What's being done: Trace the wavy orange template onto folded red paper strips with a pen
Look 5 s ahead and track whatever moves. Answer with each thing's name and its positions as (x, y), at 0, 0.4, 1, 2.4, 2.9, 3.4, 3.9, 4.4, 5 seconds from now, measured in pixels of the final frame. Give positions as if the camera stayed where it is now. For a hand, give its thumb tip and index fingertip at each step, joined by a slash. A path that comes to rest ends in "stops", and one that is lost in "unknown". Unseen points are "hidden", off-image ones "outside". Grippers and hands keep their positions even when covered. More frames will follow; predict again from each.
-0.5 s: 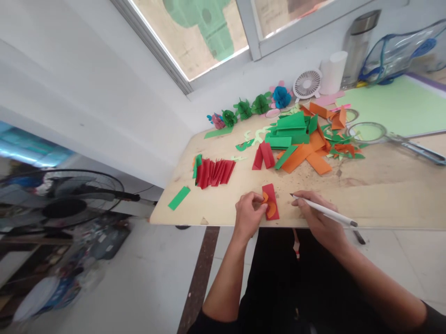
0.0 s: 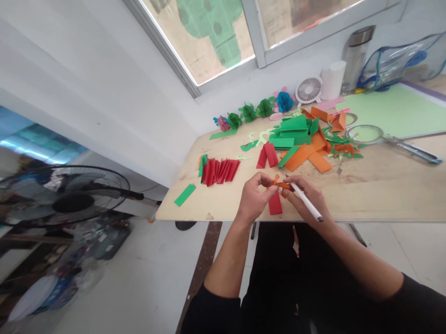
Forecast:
white pen: (305, 199) (313, 196) (310, 198) (309, 202) (310, 203) (309, 203) (311, 202) (316, 201) (313, 197)
wavy orange paper template: (281, 185) (286, 179) (284, 182) (282, 183) (282, 184) (282, 184) (285, 182) (288, 179) (285, 178)
folded red paper strip: (275, 199) (275, 199) (275, 199) (235, 178) (233, 165) stops
folded red paper strip: (271, 154) (271, 154) (271, 154) (271, 154) (271, 154) (271, 154) (270, 148) (258, 155) (265, 198)
left hand: (278, 186)/(274, 185) (261, 194)/(263, 191) (264, 201)/(265, 195) (225, 186)/(229, 184) (238, 179)/(240, 171) (253, 166)/(251, 161) (271, 156)/(275, 156) (251, 164)/(254, 165) (261, 202)/(264, 191)
right hand: (284, 191)/(284, 184) (292, 186)/(294, 181) (290, 188)/(292, 184) (289, 189)/(292, 187) (290, 189)/(291, 187) (290, 189)/(291, 187) (292, 187)/(293, 186) (295, 184)/(296, 184) (290, 184)/(294, 182)

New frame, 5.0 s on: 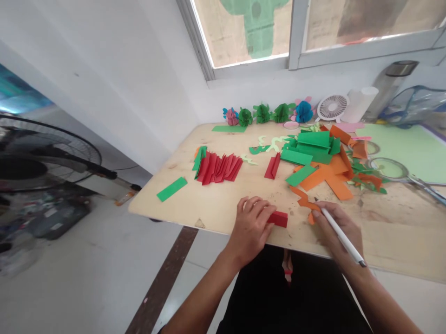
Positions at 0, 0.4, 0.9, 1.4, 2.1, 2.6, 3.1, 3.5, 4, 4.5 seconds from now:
white pen: (340, 233) (330, 231) (335, 231) (320, 241) (305, 239) (302, 239) (305, 236) (298, 241) (299, 246) (286, 236)
wavy orange paper template: (305, 201) (293, 201) (297, 201) (286, 207) (278, 209) (276, 212) (279, 211) (276, 213) stops
folded red paper strip: (275, 218) (269, 216) (277, 206) (272, 204) (268, 206) (270, 213) (275, 217) stops
left hand: (271, 223)/(278, 210) (259, 223)/(264, 213) (293, 237)/(287, 226) (278, 233)/(282, 227) (271, 231)/(277, 221) (261, 221)/(268, 217) (268, 226)/(273, 224) (270, 227)/(274, 217) (270, 227)/(275, 221) (270, 227)/(274, 221)
right hand: (314, 211)/(314, 207) (302, 210)/(302, 207) (307, 210)/(308, 207) (294, 216)/(295, 214) (288, 217)/(285, 214) (285, 219)/(285, 215) (288, 216)/(287, 213) (285, 219)/(283, 217) (288, 224)/(284, 220) (288, 226)/(278, 215)

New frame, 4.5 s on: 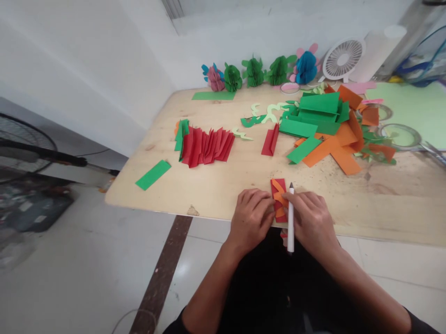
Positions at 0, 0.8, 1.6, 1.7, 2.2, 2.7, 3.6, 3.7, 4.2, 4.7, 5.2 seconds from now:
left hand: (273, 211)/(277, 204) (272, 211)/(278, 205) (275, 212)/(279, 210) (275, 212)/(279, 210) (274, 210)/(278, 208) (274, 210)/(278, 208) (274, 209)/(278, 208) (274, 209)/(278, 207) (281, 222)/(279, 206) (280, 219)/(279, 206) (275, 212)/(279, 206)

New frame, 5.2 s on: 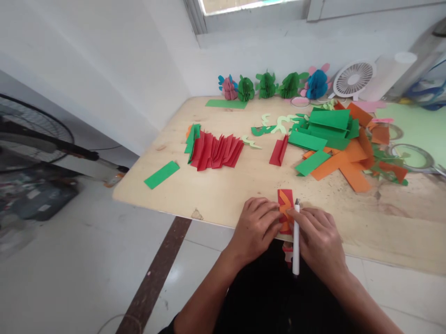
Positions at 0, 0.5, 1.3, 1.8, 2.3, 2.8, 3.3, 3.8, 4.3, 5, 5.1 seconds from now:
white pen: (296, 238) (295, 236) (293, 231) (290, 229) (289, 223) (288, 222) (285, 219) stops
right hand: (300, 223)/(287, 212) (300, 222)/(286, 210) (298, 221)/(285, 204) (295, 220)/(282, 202) (293, 216)/(284, 200) (292, 214)/(283, 200) stops

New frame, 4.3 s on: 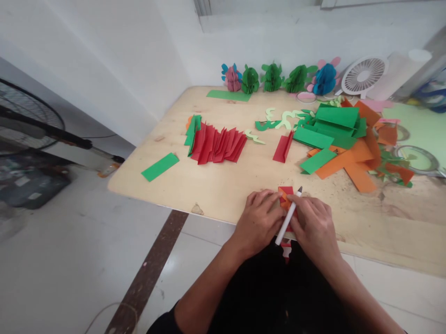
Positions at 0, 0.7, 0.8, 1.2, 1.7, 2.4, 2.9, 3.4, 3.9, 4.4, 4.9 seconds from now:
white pen: (289, 217) (288, 217) (288, 217) (288, 217) (288, 217) (288, 217) (288, 217) (297, 234) (297, 238) (296, 243) (296, 242)
left hand: (284, 218)/(287, 215) (284, 219)/(287, 216) (284, 219)/(287, 216) (284, 219)/(287, 215) (284, 219)/(287, 215) (284, 219)/(287, 214) (284, 220)/(287, 214) (285, 219)/(286, 215) (285, 219)/(286, 213) (280, 214)/(284, 208) (279, 209)/(282, 211)
right hand: (293, 211)/(287, 199) (292, 211)/(287, 199) (293, 211)/(286, 199) (292, 211)/(285, 199) (292, 212)/(285, 199) (291, 211)/(285, 200) (292, 211)/(285, 199) (301, 224)/(292, 212) (302, 227)/(292, 217) (300, 229)/(289, 222) (301, 229)/(290, 221)

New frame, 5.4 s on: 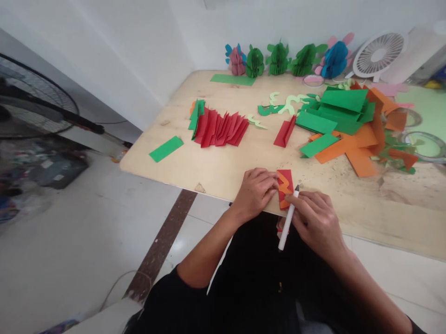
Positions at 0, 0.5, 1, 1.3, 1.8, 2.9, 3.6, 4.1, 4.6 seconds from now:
left hand: (276, 190)/(278, 192) (276, 190)/(278, 191) (276, 189)/(278, 192) (278, 191)/(279, 192) (278, 194)/(278, 192) (284, 202)/(280, 192) (279, 195)/(279, 192) (282, 202)/(279, 193) (282, 200)/(279, 192)

